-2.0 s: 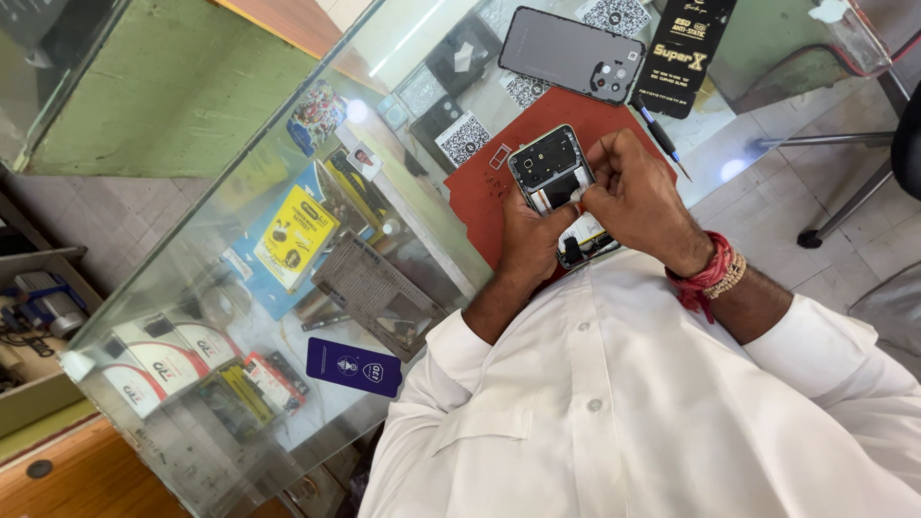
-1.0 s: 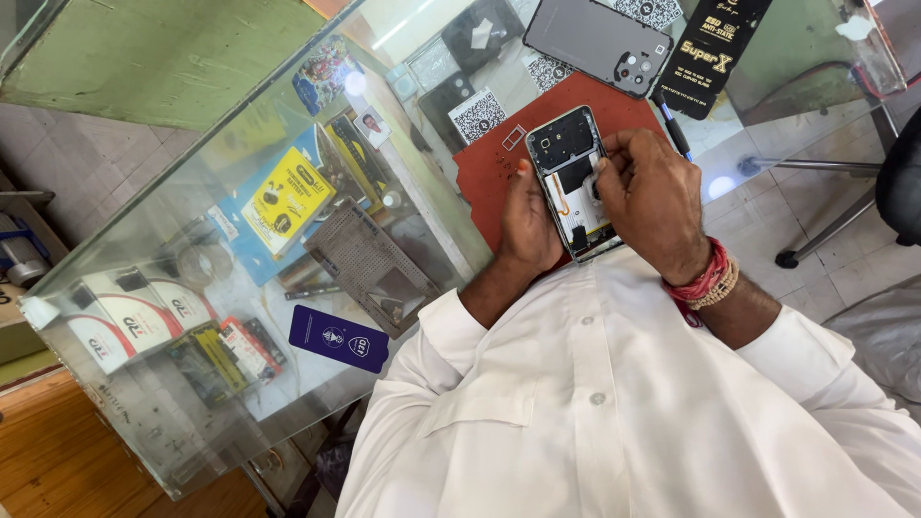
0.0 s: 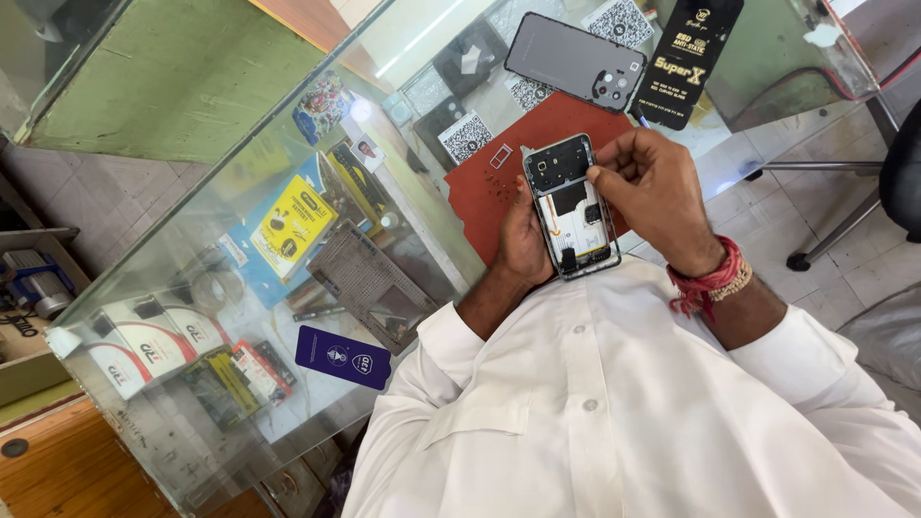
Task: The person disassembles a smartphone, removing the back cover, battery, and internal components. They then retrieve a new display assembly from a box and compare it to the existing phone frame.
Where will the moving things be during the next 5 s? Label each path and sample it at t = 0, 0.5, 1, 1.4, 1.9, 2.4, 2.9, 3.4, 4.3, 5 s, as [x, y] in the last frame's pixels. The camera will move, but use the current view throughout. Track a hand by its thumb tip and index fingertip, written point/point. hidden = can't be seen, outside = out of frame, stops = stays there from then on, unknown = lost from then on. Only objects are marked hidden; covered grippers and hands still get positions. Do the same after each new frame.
opened smartphone body with white battery: [573, 207] [566, 214] [569, 215] [572, 216] [562, 211] [560, 212] [568, 223] [561, 227] [552, 216] [566, 238]
thin hollow phone mid-frame: [573, 207] [566, 214] [569, 215] [572, 216] [562, 211] [561, 212] [571, 223] [564, 227] [554, 218] [568, 239]
black motherboard cover plate: [558, 164] [551, 172] [553, 174] [555, 174] [543, 173] [535, 177] hidden hidden [537, 178] [554, 198]
left hand: [517, 177]/[578, 160] [512, 186]/[585, 187] [512, 188]/[586, 184] [514, 188]/[587, 184] [506, 190]/[577, 179] [524, 184]/[575, 178] [537, 191]/[579, 193] [536, 187]/[579, 190] [512, 198]/[572, 177] [525, 215]/[583, 203]
right hand: [595, 172]/[602, 165] [588, 164]/[602, 139] [581, 156]/[593, 132] [581, 157]/[583, 133] [553, 154]/[561, 132] [519, 162]/[517, 154] [497, 149]/[503, 141] [504, 143]/[512, 137] [560, 154]/[558, 142] [555, 158]/[566, 161]

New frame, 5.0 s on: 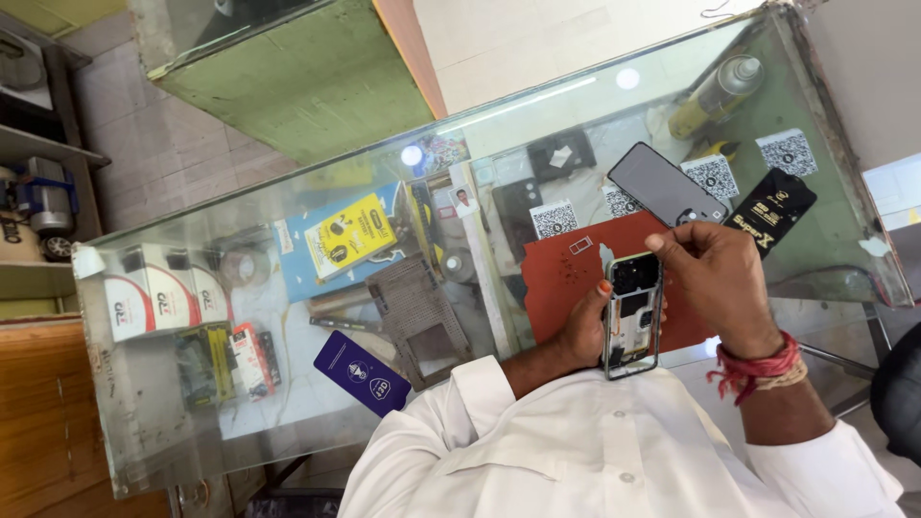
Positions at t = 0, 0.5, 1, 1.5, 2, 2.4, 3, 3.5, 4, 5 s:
opened smartphone body with white battery: [632, 315] [614, 309] [612, 316] [607, 319] [609, 319] [614, 323] [629, 316] [643, 307] [644, 308] [637, 291]
thin hollow phone mid-frame: [633, 317] [614, 309] [612, 316] [607, 319] [609, 319] [614, 323] [629, 316] [644, 308] [645, 310] [637, 292]
black motherboard cover plate: [633, 275] [603, 267] [597, 274] [592, 276] [592, 278] [597, 280] [613, 275] [628, 267] [632, 268] [631, 249]
left hand: [599, 280]/[654, 290] [585, 279]/[633, 271] [580, 282]/[631, 273] [575, 283]/[628, 278] [572, 283]/[625, 279] [576, 283]/[629, 279] [585, 280]/[636, 275] [607, 267]/[659, 270] [610, 264]/[667, 273] [593, 252]/[660, 263]
right hand: [653, 240]/[660, 246] [634, 208]/[641, 226] [631, 212]/[641, 234] [625, 215]/[638, 244] [616, 218]/[633, 243] [615, 223]/[636, 243] [620, 217]/[639, 237] [610, 203]/[639, 221] [606, 213]/[630, 217] [640, 199]/[660, 199]

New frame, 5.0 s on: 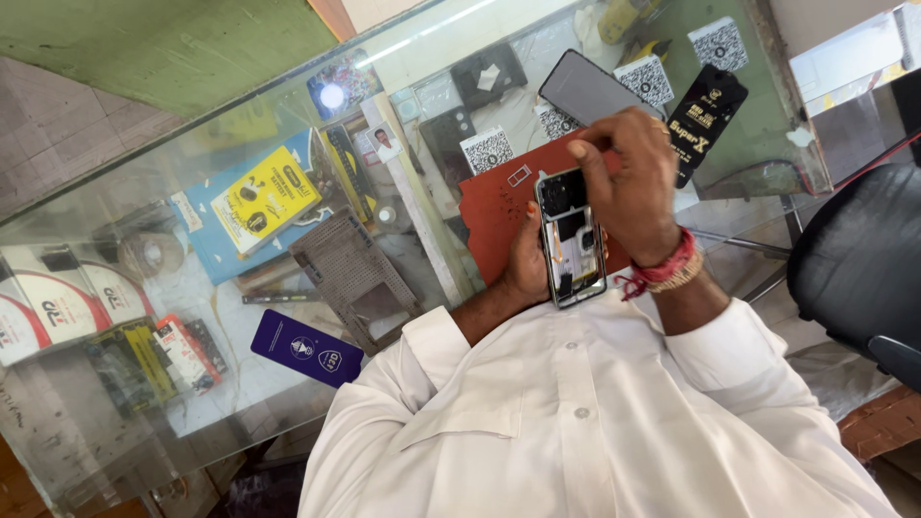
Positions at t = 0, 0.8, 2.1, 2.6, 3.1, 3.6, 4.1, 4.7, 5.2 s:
opened smartphone body with white battery: [573, 237] [543, 200] [576, 188] [573, 187] [577, 191] [582, 194] [590, 196] stops
thin hollow phone mid-frame: [573, 239] [545, 200] [578, 185] [574, 182] [570, 186] [545, 211] [571, 213] [567, 219] [548, 226]
black motherboard cover plate: [563, 194] [518, 164] [565, 159] [565, 159] [565, 159] [565, 159] [565, 159] [565, 159] [571, 166]
left hand: [526, 202]/[592, 206] [484, 179]/[553, 157] [542, 257]/[515, 177] [540, 239]/[516, 163] [539, 182]/[544, 121] [519, 179]/[534, 161] [551, 171]/[559, 144] [535, 179]/[547, 166] [517, 202]/[525, 189]
right hand: [569, 142]/[589, 140] [540, 275]/[588, 188] [571, 248]/[625, 186] [567, 245]/[621, 185] [571, 258]/[613, 198] [602, 229]/[605, 208] [585, 187]/[586, 177] [587, 175]/[591, 169] [588, 162]/[597, 167]

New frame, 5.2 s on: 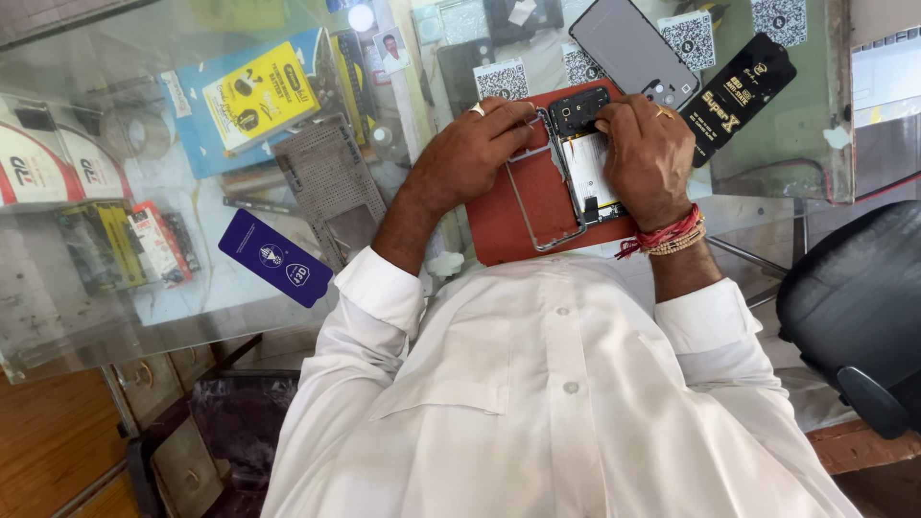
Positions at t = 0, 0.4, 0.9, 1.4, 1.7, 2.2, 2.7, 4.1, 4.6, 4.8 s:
black motherboard cover plate: [578, 112] [579, 110] [596, 106] [597, 60] [536, 49] [458, 141] [452, 143] stops
left hand: [513, 147]/[524, 133] [558, 140]/[558, 106] [574, 122]/[574, 109] [576, 78]/[565, 82] [518, 53]/[517, 44] [444, 138]/[441, 130] [436, 149]/[428, 139] [525, 241]/[534, 229] [529, 246]/[534, 239] [529, 248]/[534, 238]
right hand: [598, 114]/[606, 122] [600, 118]/[605, 120] [604, 119]/[611, 117] [630, 112]/[631, 109] [629, 114]/[623, 102] [616, 105]/[612, 99] [618, 99]/[608, 103] [571, 121]/[560, 114] [633, 119]/[642, 111] [640, 149]/[652, 143]

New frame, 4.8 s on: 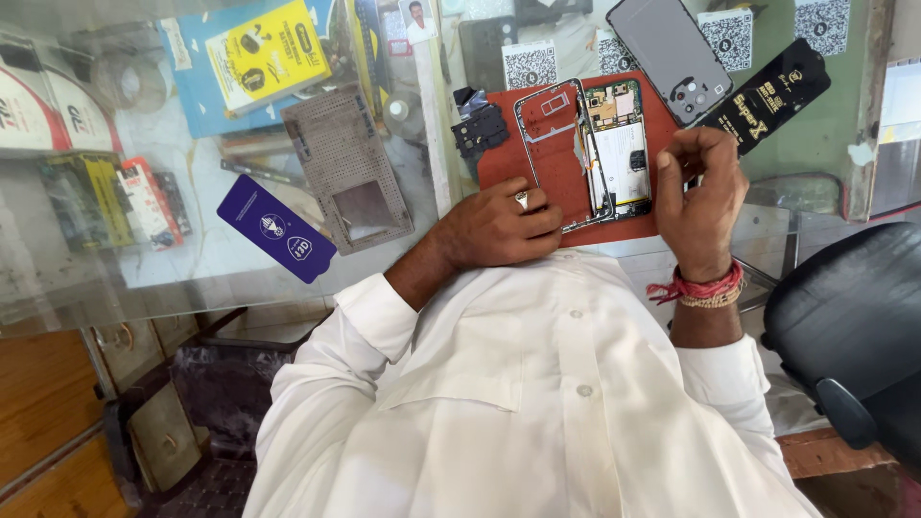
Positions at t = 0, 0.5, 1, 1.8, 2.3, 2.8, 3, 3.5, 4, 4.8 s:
opened smartphone body with white battery: [617, 150] [606, 148] [613, 133] [574, 139] [574, 133] [570, 136] stops
thin hollow phone mid-frame: [563, 157] [506, 161] [558, 132] stops
left hand: [542, 242]/[548, 233] [479, 234]/[489, 222] [567, 181]/[561, 158] [498, 101]/[622, 91] [504, 109]/[612, 90] [504, 104]/[608, 94] [511, 106]/[610, 94] [535, 115]/[609, 92] [534, 117]/[606, 92] [531, 100]/[609, 98]
right hand: [666, 150]/[680, 144] [568, 209]/[656, 149] [596, 176]/[695, 122] [616, 177]/[639, 162] [592, 171]/[619, 150] [591, 161]/[612, 153] [599, 153]/[610, 158] [596, 160]/[613, 156] [593, 160]/[606, 156] [618, 148]/[606, 143]

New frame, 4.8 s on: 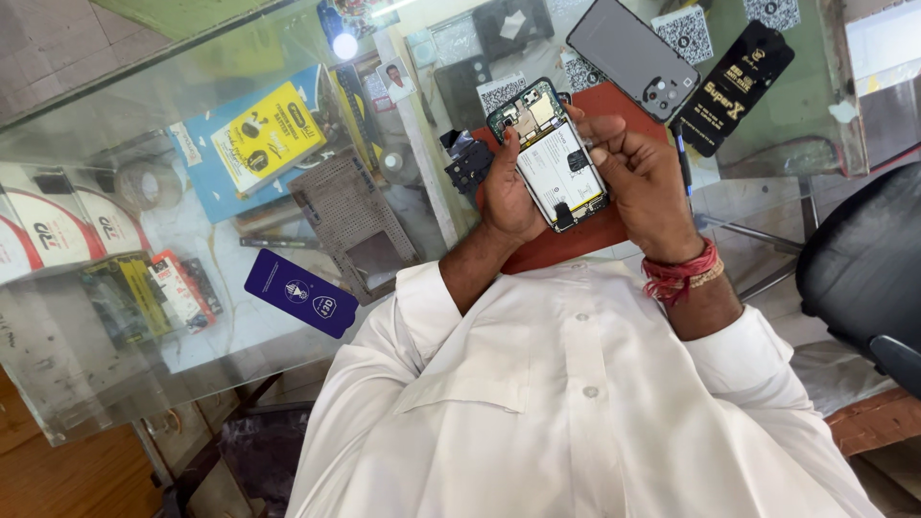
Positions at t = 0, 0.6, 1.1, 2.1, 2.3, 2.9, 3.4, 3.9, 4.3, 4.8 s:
opened smartphone body with white battery: [547, 155] [548, 154] [541, 154] [544, 156] [549, 159] [574, 188] [573, 194] [577, 208] [569, 148] [566, 146]
left hand: [505, 128]/[576, 113] [497, 139]/[573, 113] [485, 141]/[566, 110] [486, 142]/[565, 116] [496, 146]/[571, 115] [535, 131]/[612, 146] [552, 128]/[612, 154] [515, 124]/[600, 144] [549, 175]/[509, 74] [554, 163]/[521, 63]
right hand: [597, 155]/[585, 153] [576, 174]/[587, 164] [562, 180]/[579, 161] [600, 148]/[603, 156] [556, 188]/[600, 168] [597, 200]/[621, 195] [603, 231]/[597, 219] [615, 239]/[621, 235] [591, 178]/[588, 168] [566, 193]/[564, 178]

